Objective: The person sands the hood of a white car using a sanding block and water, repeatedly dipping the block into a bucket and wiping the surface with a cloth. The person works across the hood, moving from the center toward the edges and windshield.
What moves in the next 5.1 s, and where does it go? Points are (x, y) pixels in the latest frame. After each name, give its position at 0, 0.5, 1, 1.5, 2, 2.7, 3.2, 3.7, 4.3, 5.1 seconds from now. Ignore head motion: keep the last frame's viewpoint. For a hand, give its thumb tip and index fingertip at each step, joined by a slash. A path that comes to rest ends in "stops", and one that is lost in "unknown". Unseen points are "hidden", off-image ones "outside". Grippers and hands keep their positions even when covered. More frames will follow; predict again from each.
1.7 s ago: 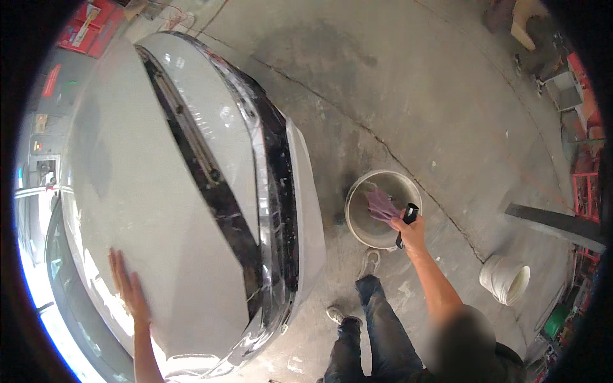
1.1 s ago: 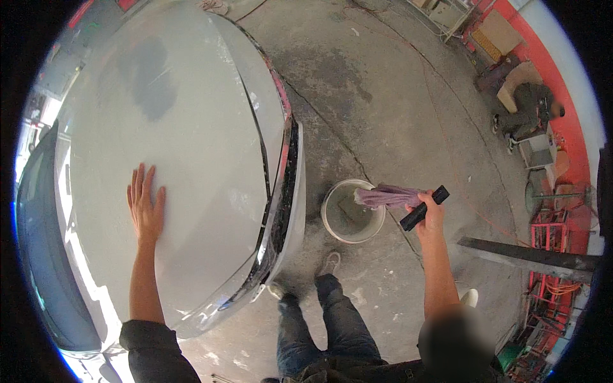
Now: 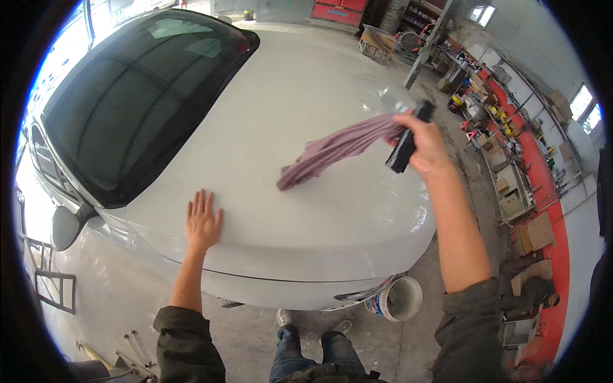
purple cloth: (337, 147) (308, 174) (332, 180) (192, 190) (176, 221) (371, 239) (408, 230) (355, 245) (219, 202) (223, 190)
black sanding block: (410, 137) (430, 207) (425, 219) (410, 222) (421, 268) (452, 345) outside (448, 364) (424, 365) (403, 247)
left hand: (222, 211)/(213, 193) (294, 181)/(274, 161) (335, 198)/(335, 178) (190, 208)/(190, 188) (175, 250)/(185, 220) (367, 260)/(383, 226) (413, 246)/(419, 229) (343, 259)/(359, 243) (208, 186)/(210, 175) (215, 212)/(201, 184)
right hand: (399, 117)/(399, 119) (427, 188)/(423, 199) (433, 201)/(426, 208) (419, 203)/(411, 211) (435, 249)/(424, 255) (463, 334)/(454, 338) (467, 382)/outside (466, 353)/(454, 354) (435, 360)/(431, 353) (401, 250)/(402, 246)

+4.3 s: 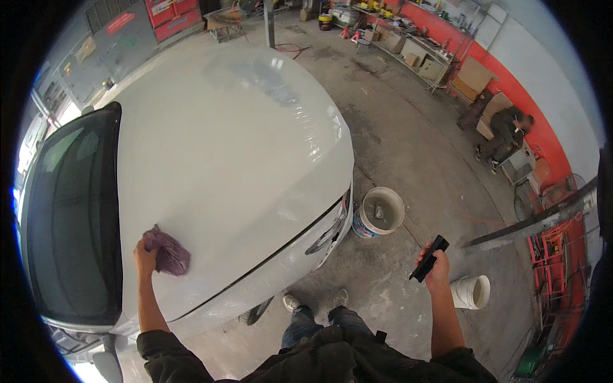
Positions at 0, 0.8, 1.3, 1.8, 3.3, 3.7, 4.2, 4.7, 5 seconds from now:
purple cloth: (168, 252) (159, 242) stops
black sanding block: (429, 259) (314, 177) (254, 202) (205, 167) (159, 169) (221, 138) (232, 187) (214, 182) (184, 163)
left hand: (155, 247)/(150, 237) (172, 261)/(147, 250) (169, 267)/(151, 260) (165, 280)/(152, 275) (164, 277)/(152, 272) (164, 282)/(151, 276) (162, 279)/(150, 274) (160, 277)/(148, 273) (161, 273)/(148, 268)
right hand: (436, 248)/(427, 244) (313, 181)/(313, 177) (247, 202)/(253, 181) (201, 176)/(198, 153) (162, 194)/(154, 167) (212, 165)/(208, 139) (237, 210)/(218, 189) (219, 202)/(202, 177) (190, 183)/(177, 163)

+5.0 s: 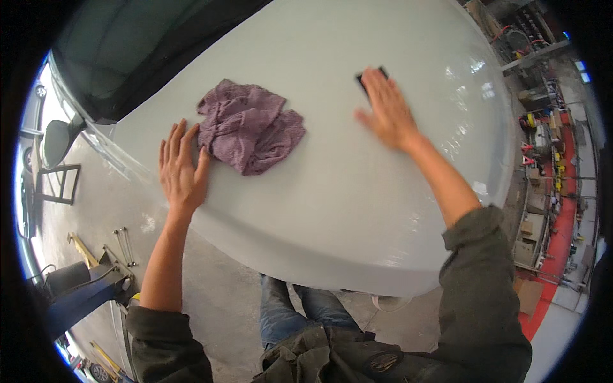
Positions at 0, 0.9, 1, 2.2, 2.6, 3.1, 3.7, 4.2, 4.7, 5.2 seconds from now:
black sanding block: (376, 91) (356, 170) (386, 142) (437, 122) (424, 160) (441, 175) (464, 171) (472, 200) (473, 223) (427, 173)
left hand: (202, 149)/(194, 125) (187, 159)/(181, 134) (187, 158)/(180, 134) (261, 145)/(243, 106) (256, 146)/(240, 106) (252, 142)/(238, 103) (250, 137)/(237, 101) (242, 132)/(231, 98) (240, 132)/(230, 98) (260, 133)/(244, 97)
right hand: (355, 115)/(368, 77) (335, 197)/(337, 149) (364, 172)/(370, 128) (410, 143)/(427, 114) (402, 187)/(415, 148) (417, 188)/(437, 159) (442, 174)/(462, 155) (456, 198)/(475, 188) (458, 220)/(478, 212) (397, 187)/(424, 160)

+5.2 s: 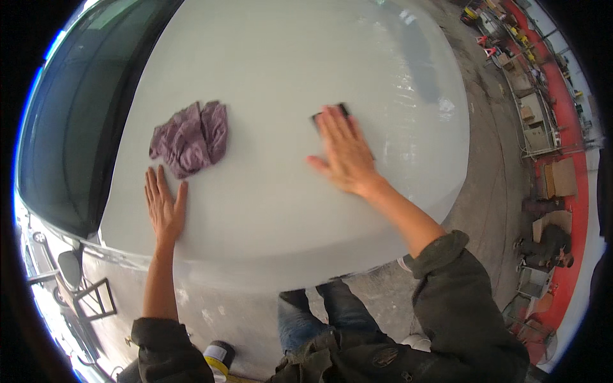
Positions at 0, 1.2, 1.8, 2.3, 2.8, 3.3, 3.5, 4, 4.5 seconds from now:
black sanding block: (334, 127) (253, 175) (280, 134) (281, 114) (304, 117) (327, 132) (325, 67) (365, 55) (390, 78)
left hand: (180, 186)/(157, 167) (156, 214)/(143, 198) (155, 214)/(143, 198) unknown
right hand: (310, 159)/(324, 116) (264, 212)/(243, 174) (289, 164)/(270, 129) (287, 153)/(266, 115) (309, 156)/(293, 113) (331, 171)/(316, 130) (316, 105)/(315, 68) (353, 81)/(352, 51) (378, 100)/(380, 71)

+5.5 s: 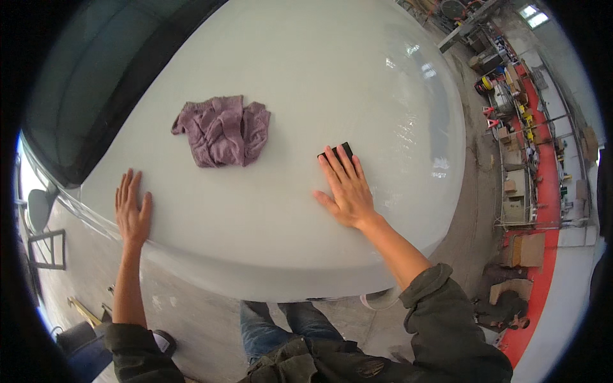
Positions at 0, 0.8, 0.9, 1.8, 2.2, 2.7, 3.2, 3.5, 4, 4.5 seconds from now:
purple cloth: (223, 131) (151, 181) (130, 181) (135, 173) (135, 178) (132, 178) (132, 177) stops
black sanding block: (339, 163) (306, 196) (280, 177) (197, 97) (288, 114) (287, 88) (263, 80) (212, 72) (194, 69) (197, 57)
left hand: (144, 195)/(136, 173) (139, 200)/(134, 177) (124, 202)/(116, 180) (132, 202)/(124, 175) (134, 206)/(129, 179) (128, 208)/(123, 183) (126, 207)/(122, 184) (133, 207)/(128, 181) stops
right hand: (314, 192)/(322, 156) (290, 232)/(291, 190) (273, 214)/(268, 172) (174, 120)/(185, 85) (272, 134)/(281, 97) (267, 106)/(275, 75) (245, 108)/(249, 75) (192, 102)/(205, 62) (173, 102)/(181, 69) (174, 82)/(185, 52)

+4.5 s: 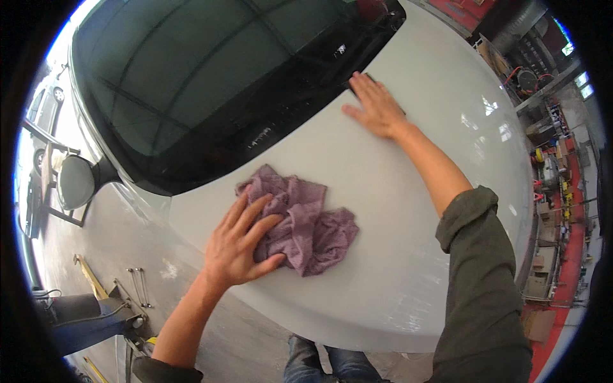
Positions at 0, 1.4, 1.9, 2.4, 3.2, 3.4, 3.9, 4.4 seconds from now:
purple cloth: (299, 220) (293, 222) (283, 224) (275, 223) (254, 209) (259, 205) (281, 195) (305, 208)
black sanding block: (372, 96) (369, 109) (464, 183) (346, 107) (443, 186) (372, 175) (467, 190) (466, 242)
left hand: (279, 253)/(276, 218) (273, 251)/(265, 214) (265, 252)/(255, 215) (257, 250)/(246, 214) (236, 234)/(228, 196) (238, 227)/(231, 190) (266, 225)/(251, 194) (293, 236)/(277, 206)
right hand: (339, 112)/(352, 79) (344, 130)/(352, 95) (444, 197)/(453, 165) (315, 127)/(326, 91) (415, 204)/(436, 172) (338, 207)/(359, 157) (445, 209)/(458, 177) (449, 267)/(456, 229)

